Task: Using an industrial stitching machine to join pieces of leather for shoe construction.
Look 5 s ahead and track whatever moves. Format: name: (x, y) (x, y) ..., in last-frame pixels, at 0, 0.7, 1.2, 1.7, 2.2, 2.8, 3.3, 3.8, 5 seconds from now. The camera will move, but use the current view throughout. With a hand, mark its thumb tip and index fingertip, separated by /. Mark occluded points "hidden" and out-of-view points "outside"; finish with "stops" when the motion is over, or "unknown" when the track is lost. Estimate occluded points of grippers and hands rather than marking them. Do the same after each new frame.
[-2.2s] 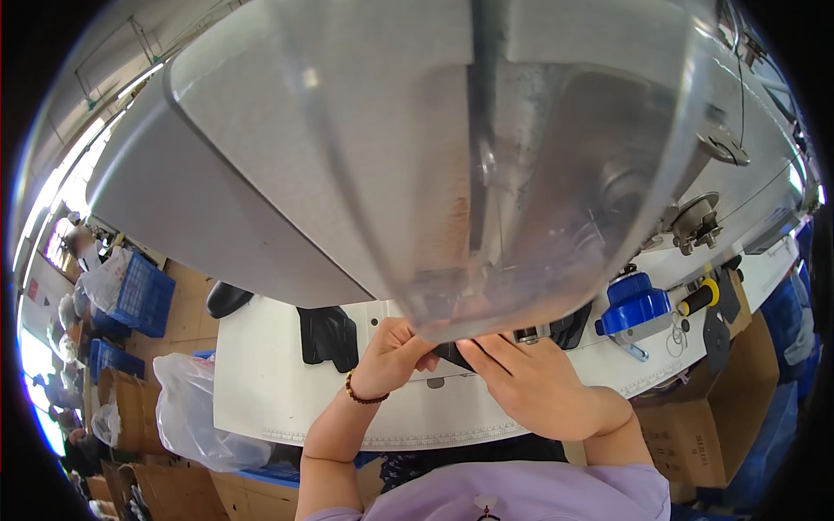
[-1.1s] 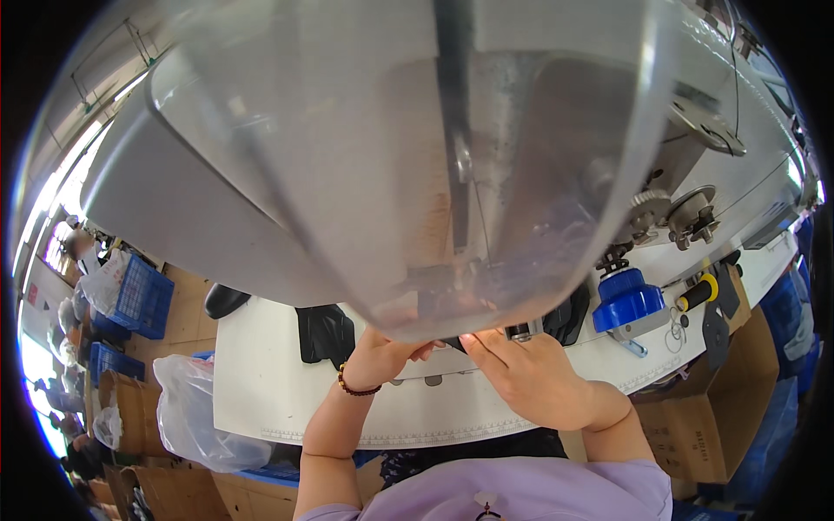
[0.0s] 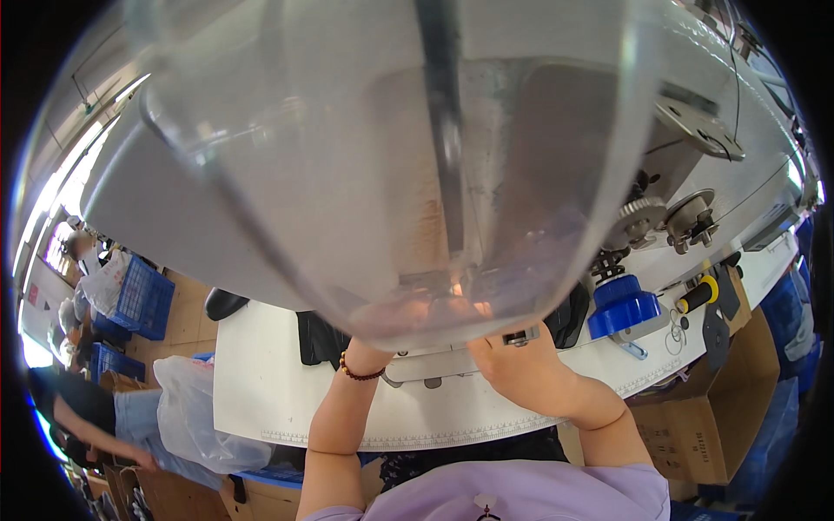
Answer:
black leather shoe panel: hidden (449, 340) hidden hidden hidden hidden hidden hidden (456, 361)
left hand: (420, 302)/(425, 316) (442, 327)/(450, 351) (433, 320)/(437, 342) (433, 317)/(443, 343) (427, 314)/(433, 335) (425, 301)/(429, 310) (412, 297)/(421, 303) (411, 290)/(416, 290) (436, 332)/(438, 356)
right hand: (492, 351)/(473, 327) (490, 351)/(470, 331) (487, 330)/(480, 297) (486, 320)/(479, 292) (486, 323)/(479, 298) (491, 327)/(480, 313) (499, 320)/(489, 299) (487, 342)/(483, 322) (496, 380)/(475, 344)

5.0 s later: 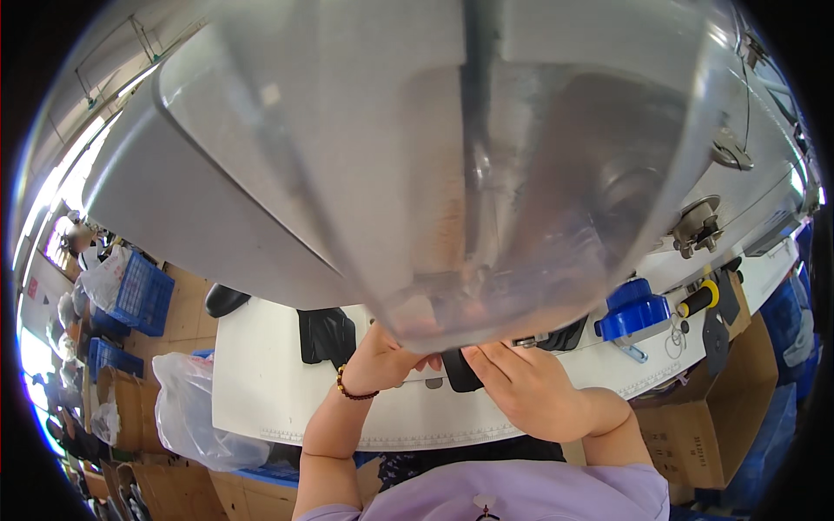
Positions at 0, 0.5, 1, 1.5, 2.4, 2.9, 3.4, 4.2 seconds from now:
black leather shoe panel: (460, 361) (451, 357) (449, 352) (448, 347) (449, 336) (508, 312) (523, 325) hidden
black leather shoe panel: (332, 336) (332, 336) (332, 336) (332, 336) (332, 336) (332, 336) (308, 343) (447, 340)
left hand: (440, 331)/(442, 356) (429, 322)/(434, 340) (426, 316)/(432, 331) (432, 315)/(433, 333) (436, 311)/(440, 324) (327, 354)/(324, 367) (339, 353)/(325, 349) (444, 314)/(455, 334)
right hand: (499, 380)/(480, 344) (487, 372)/(469, 341) (484, 364)/(468, 337) (487, 365)/(477, 341) (487, 352)/(461, 319) (516, 316)/(533, 287) (540, 320)/(547, 301) (505, 332)/(477, 316)

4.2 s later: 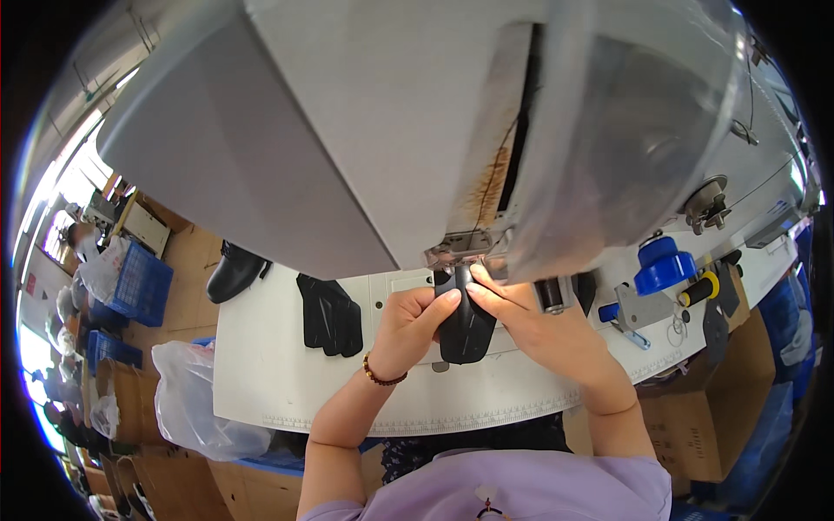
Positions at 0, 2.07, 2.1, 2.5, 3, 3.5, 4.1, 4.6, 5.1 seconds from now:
black leather shoe panel: (464, 317) (477, 313) (477, 314) (481, 311) (474, 303) hidden hidden hidden hidden
left hand: (454, 294)/(465, 315) (444, 311)/(457, 318) (444, 310)/(457, 317) (453, 318)/(463, 324) (445, 297)/(455, 312) (437, 287)/(440, 295) (437, 287)/(439, 293) (432, 287)/(438, 293) (428, 284)/(433, 290)
right hand: (514, 313)/(487, 296) (512, 305)/(506, 292) (512, 304)/(505, 291) (508, 310)/(497, 296) (497, 301)/(506, 293) (493, 302)/(510, 294) (504, 310)/(488, 273) (518, 282)/(528, 279) (514, 305)/(509, 288)

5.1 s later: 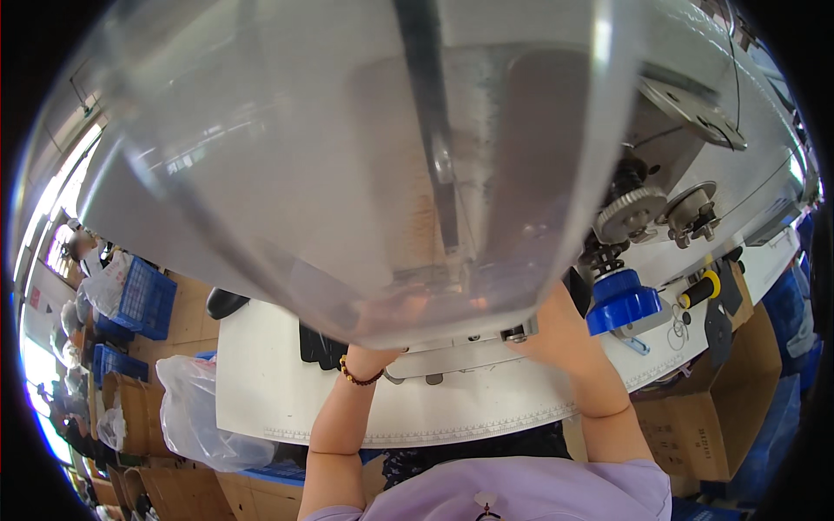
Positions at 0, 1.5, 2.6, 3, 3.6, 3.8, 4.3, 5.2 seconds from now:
left hand: (419, 299)/(424, 304) (436, 326)/(445, 335) (425, 314)/(438, 330) (422, 310)/(435, 325) (420, 296)/(427, 312) (423, 292)/(424, 314) (422, 292)/(431, 314) (436, 317)/(446, 341)
right hand: (502, 319)/(496, 303) (484, 365)/(472, 334) (501, 355)/(479, 326) (500, 350)/(487, 329) (489, 331)/(476, 317) (491, 334)/(480, 327) (494, 342)/(470, 315) (487, 335)/(471, 310)

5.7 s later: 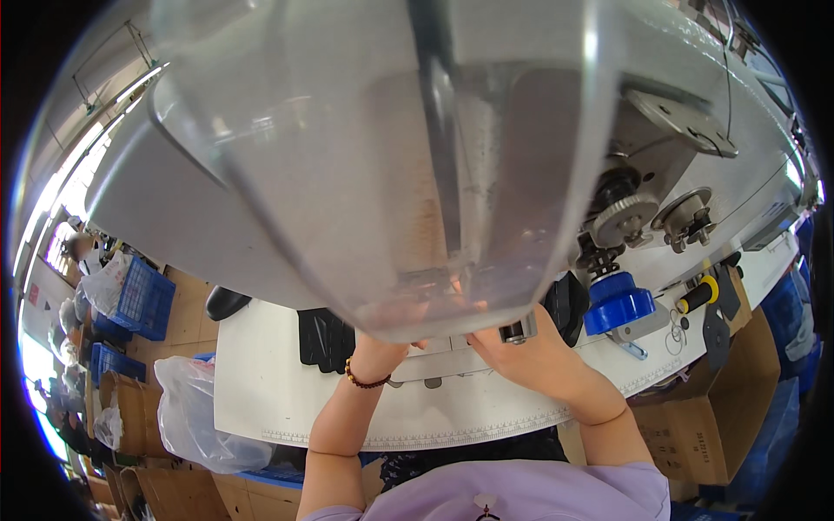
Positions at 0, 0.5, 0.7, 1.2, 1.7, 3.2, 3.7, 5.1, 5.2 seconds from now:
left hand: (423, 311)/(432, 328) (420, 297)/(426, 304) (416, 298)/(428, 294) (420, 296)/(422, 274) (408, 293)/(413, 305) (426, 322)/(427, 345) (424, 318)/(429, 338) stops
right hand: (473, 338)/(465, 304) (474, 336)/(466, 317) (466, 341)/(466, 323) (493, 332)/(486, 302) (493, 340)/(490, 325) (496, 366)/(480, 339) (495, 357)/(469, 326) (807, 185)/(800, 177) (806, 183)/(800, 175)

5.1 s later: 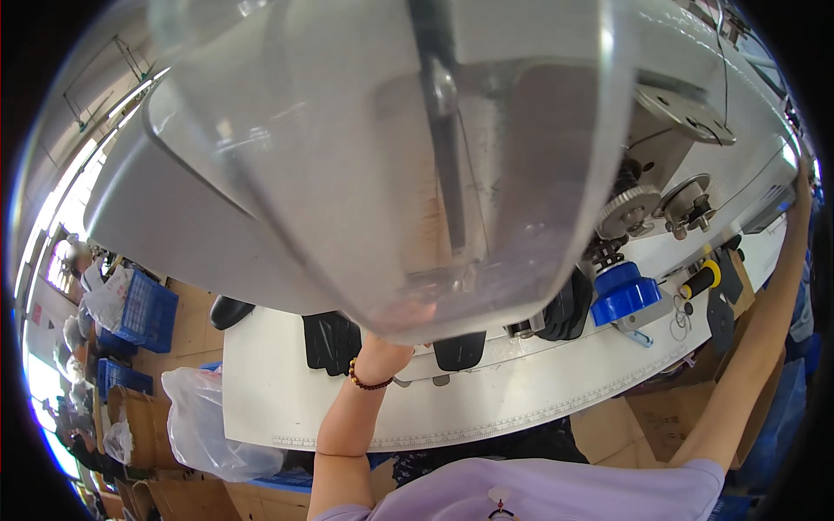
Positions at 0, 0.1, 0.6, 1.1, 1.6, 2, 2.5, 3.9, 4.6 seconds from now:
black leather shoe panel: (459, 344) (458, 345) (457, 341) (456, 340) (454, 344) (455, 349) (452, 333) (454, 394) (421, 385)
left hand: (427, 312)/(436, 331) (427, 312)/(437, 331) (425, 309)/(439, 325) (425, 308)/(439, 325) (429, 313)/(439, 333) (424, 312)/(431, 328) (424, 301)/(433, 313) (444, 402)/(444, 406) (404, 390)/(411, 397)

